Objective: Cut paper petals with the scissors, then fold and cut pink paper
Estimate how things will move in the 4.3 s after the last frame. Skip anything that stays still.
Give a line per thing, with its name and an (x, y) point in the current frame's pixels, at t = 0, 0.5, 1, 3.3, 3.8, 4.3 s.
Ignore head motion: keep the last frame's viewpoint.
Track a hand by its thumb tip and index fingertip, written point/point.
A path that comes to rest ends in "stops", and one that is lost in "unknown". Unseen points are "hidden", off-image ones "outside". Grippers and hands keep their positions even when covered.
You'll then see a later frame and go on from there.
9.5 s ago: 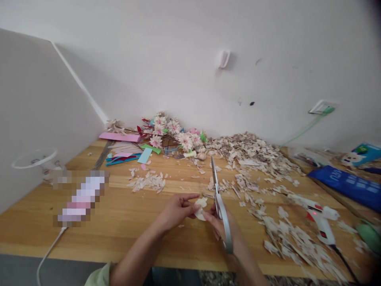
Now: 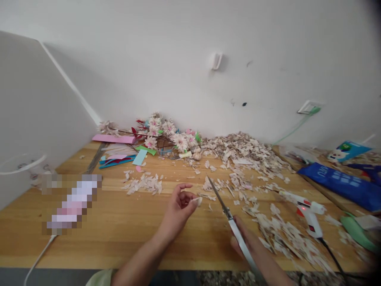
large silver scissors: (230, 218) (221, 226) (227, 216) hidden (212, 219) (214, 220)
small cream paper petal: (198, 201) (197, 196) (200, 204) (190, 180) (192, 182) (193, 182)
left hand: (202, 199)/(191, 188) (201, 194)/(189, 181) (204, 200)/(193, 187) (193, 184)/(179, 177) stops
right hand: (228, 235)/(225, 221) (224, 250)/(217, 235) (223, 230)/(225, 236) unknown

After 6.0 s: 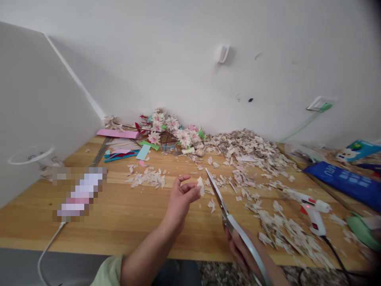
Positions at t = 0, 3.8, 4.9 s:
large silver scissors: (227, 217) (211, 214) hidden
small cream paper petal: (201, 187) (192, 175) (190, 176)
left hand: (202, 185)/(189, 178) (190, 176)/(176, 172) (187, 176)/(175, 171)
right hand: (228, 228)/(225, 239) (231, 222)/(209, 228) unknown

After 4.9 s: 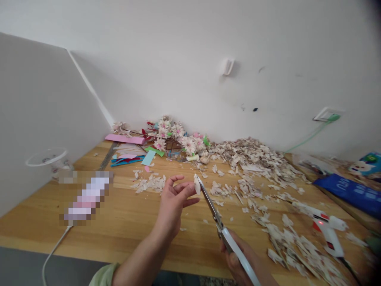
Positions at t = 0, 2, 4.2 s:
large silver scissors: hidden (217, 227) (246, 210)
left hand: (194, 183)/(181, 178) (196, 189)/(184, 182) (212, 198)/(220, 188)

